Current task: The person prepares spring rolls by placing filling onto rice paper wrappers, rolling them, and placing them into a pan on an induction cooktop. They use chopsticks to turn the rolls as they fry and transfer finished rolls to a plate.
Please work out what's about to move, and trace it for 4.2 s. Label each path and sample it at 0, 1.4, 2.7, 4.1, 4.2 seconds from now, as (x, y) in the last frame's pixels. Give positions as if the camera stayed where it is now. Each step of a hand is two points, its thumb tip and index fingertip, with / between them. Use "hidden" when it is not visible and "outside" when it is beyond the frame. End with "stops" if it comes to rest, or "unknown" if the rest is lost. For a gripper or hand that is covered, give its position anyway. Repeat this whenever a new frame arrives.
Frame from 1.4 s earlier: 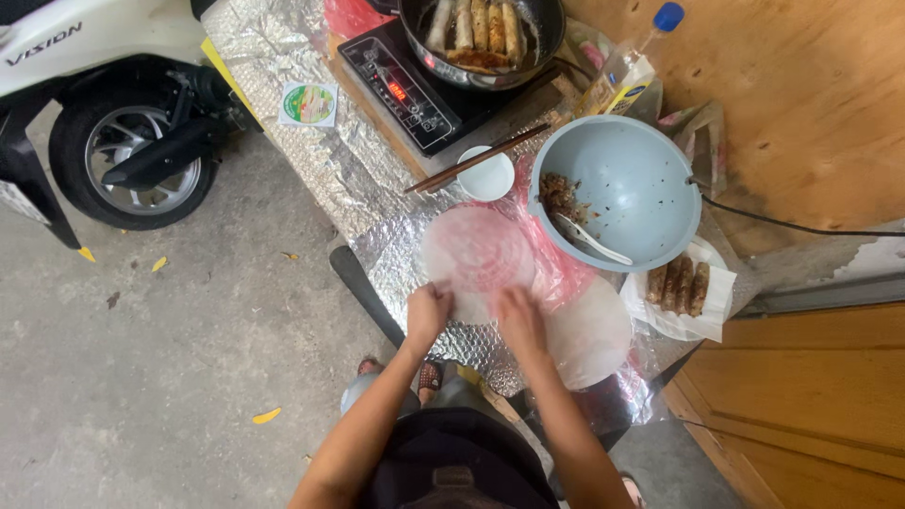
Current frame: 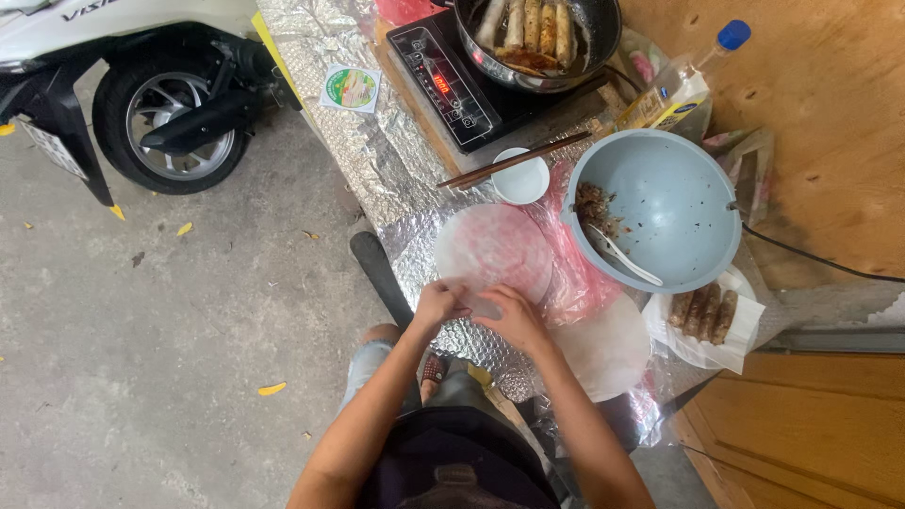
left hand: (462, 286)/(467, 287) (455, 303)/(468, 300) (457, 298)/(468, 294) (466, 300)/(469, 306) (465, 301)/(469, 306)
right hand: (477, 318)/(482, 296) (552, 287)/(550, 282) (483, 316)/(488, 295) (483, 310)/(468, 287) (482, 309)/(469, 287)

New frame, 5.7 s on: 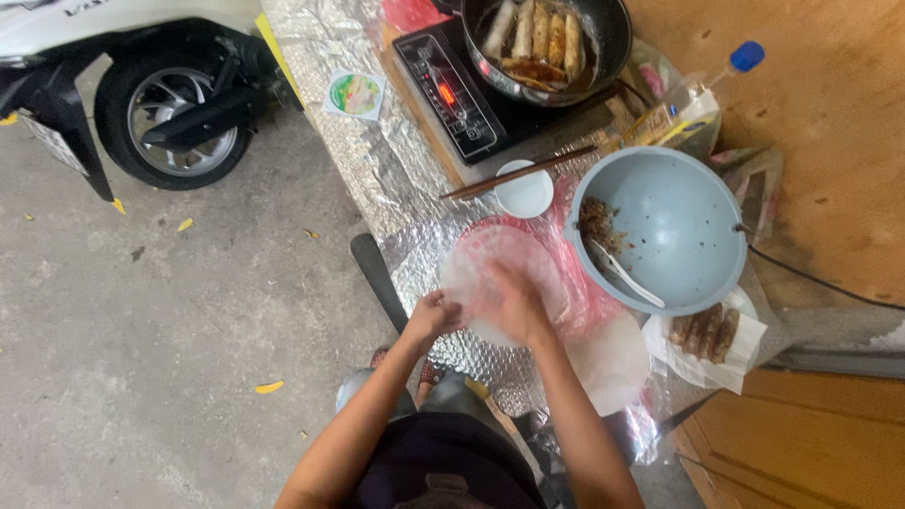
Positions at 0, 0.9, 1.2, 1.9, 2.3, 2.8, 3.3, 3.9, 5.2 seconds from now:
left hand: (456, 304)/(460, 295) (449, 274)/(466, 279) (441, 274)/(460, 269) (448, 278)/(462, 261) (453, 273)/(456, 250) (461, 288)/(463, 245) (449, 283)/(447, 248) (450, 281)/(454, 262) (450, 304)/(433, 264)
right hand: (476, 304)/(489, 268) (533, 292)/(534, 283) (538, 291)/(536, 286) (540, 271)/(548, 249) (523, 294)/(528, 270) (531, 264)/(533, 252) (485, 241)/(484, 240) (488, 301)/(492, 281) (530, 325)/(530, 321)

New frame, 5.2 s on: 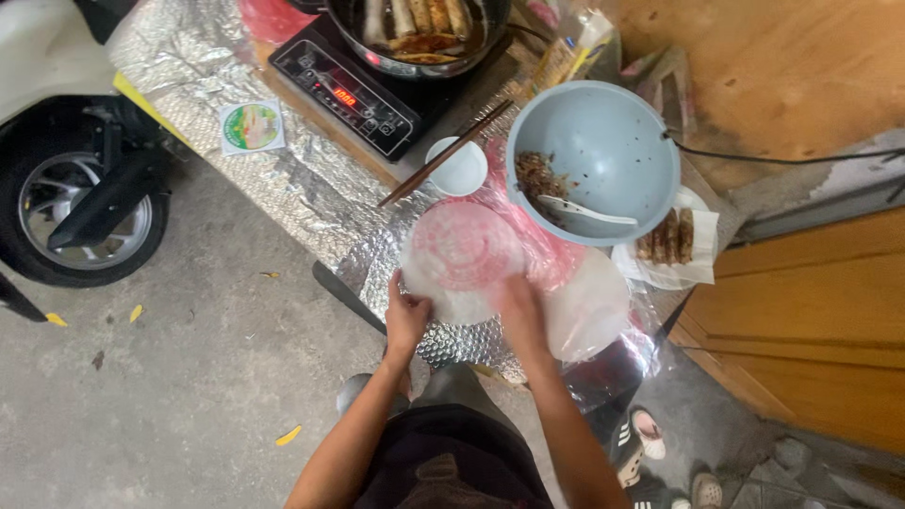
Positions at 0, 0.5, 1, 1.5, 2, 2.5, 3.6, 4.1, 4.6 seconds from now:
large light blue plastic bowl: (593, 163) (593, 163) (593, 163) (593, 163) (593, 163) (593, 163) (592, 191) (620, 216) (609, 201)
white plastic spoon: (583, 211) (583, 211) (583, 211) (583, 211) (583, 211) (571, 147) (587, 202) (554, 225) (580, 201)
left hand: (426, 303)/(396, 271) (428, 301)/(402, 275) (425, 296)/(407, 285) (428, 296)/(434, 296) (420, 297)/(431, 302) (503, 208)/(475, 187) (503, 241)/(498, 204) (525, 247)/(519, 205) (518, 234)/(508, 195)
right hand: (508, 293)/(507, 290) (502, 310)/(502, 296) (513, 298)/(520, 293) (477, 299)/(470, 285) (465, 267)/(461, 264) (585, 169)/(580, 161) (602, 234)/(598, 227) (560, 251)/(560, 228) (585, 232)/(585, 212)

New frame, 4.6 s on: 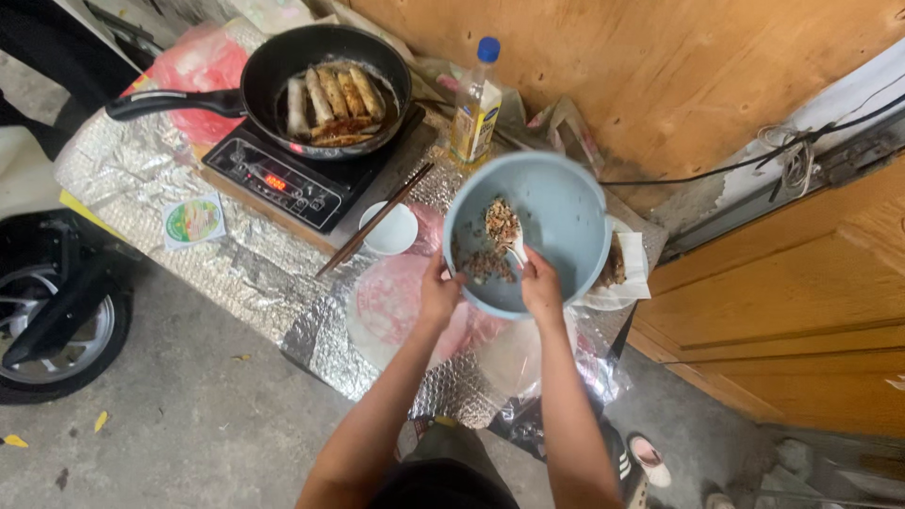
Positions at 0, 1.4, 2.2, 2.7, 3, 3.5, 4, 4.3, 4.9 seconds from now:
large light blue plastic bowl: (526, 235) (353, 207) (408, 237) (398, 231) (396, 225) (391, 201) (412, 214) (442, 218) (520, 224)
white plastic spoon: (513, 239) (429, 323) (360, 253) (383, 259) (393, 254) (391, 259) (428, 201) (443, 230) (510, 249)
left hand: (463, 276)/(448, 242) (335, 292)/(313, 270) (365, 311)/(355, 284) (353, 303)/(342, 274) (349, 297)/(334, 266) (347, 280)/(330, 247) (364, 288)/(355, 261) (388, 291)/(380, 265) (464, 265)/(459, 252)
right hand: (526, 265)/(524, 248) (472, 333)/(455, 318) (408, 251)/(386, 257) (439, 245)/(409, 240) (441, 244)/(411, 237) (438, 276)/(435, 262) (466, 247)/(450, 223) (477, 245)/(459, 224) (531, 266)/(518, 253)

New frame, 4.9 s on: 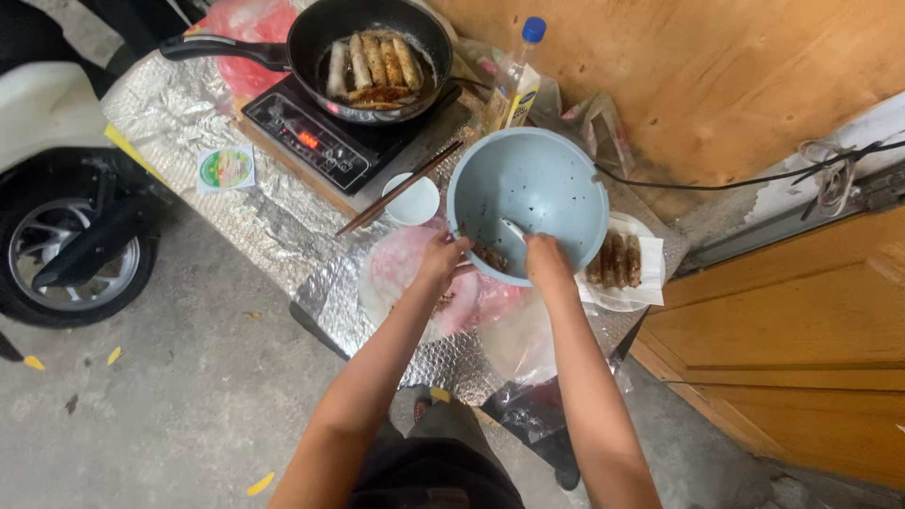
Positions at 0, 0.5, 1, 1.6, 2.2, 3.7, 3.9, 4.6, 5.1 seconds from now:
large light blue plastic bowl: (527, 206) (532, 197) (532, 197) (526, 199) (448, 199) (437, 207) stops
white plastic spoon: (515, 230) (508, 240) (510, 227) (501, 214) (420, 242) (435, 304) (458, 266) (434, 301) (425, 265)
left hand: (468, 243)/(465, 229) (401, 270)/(399, 257) (374, 314)/(366, 302) (460, 197)/(460, 199) (363, 206)/(374, 188) (370, 251)/(366, 232) (368, 249)/(364, 229) (375, 259)/(368, 238) (371, 259)/(367, 241)
right hand: (535, 252)/(524, 238) (512, 246)/(515, 247) (514, 254)/(518, 246) (527, 238)/(513, 216) (467, 237)/(432, 230) (471, 333)/(456, 309) (486, 292)/(475, 267) (475, 332)/(452, 303) (456, 269)/(445, 244)

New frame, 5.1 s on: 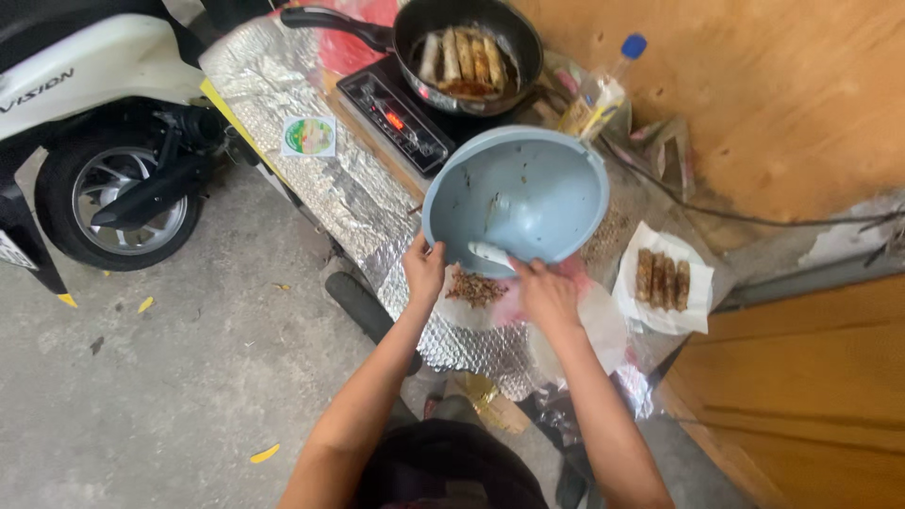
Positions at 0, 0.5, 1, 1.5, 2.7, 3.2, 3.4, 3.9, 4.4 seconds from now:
white plastic spoon: (493, 256) (518, 171) (524, 203) (512, 216) (489, 293) (501, 298) (495, 301) (522, 239) (486, 219)
right hand: (524, 265)/(517, 238) (552, 218)/(538, 196) (555, 226)/(536, 208) (543, 236)/(528, 215) (522, 331)/(511, 302) (533, 330)/(520, 306) (533, 329)/(520, 306) (548, 269)/(539, 240) (547, 242)/(514, 219)

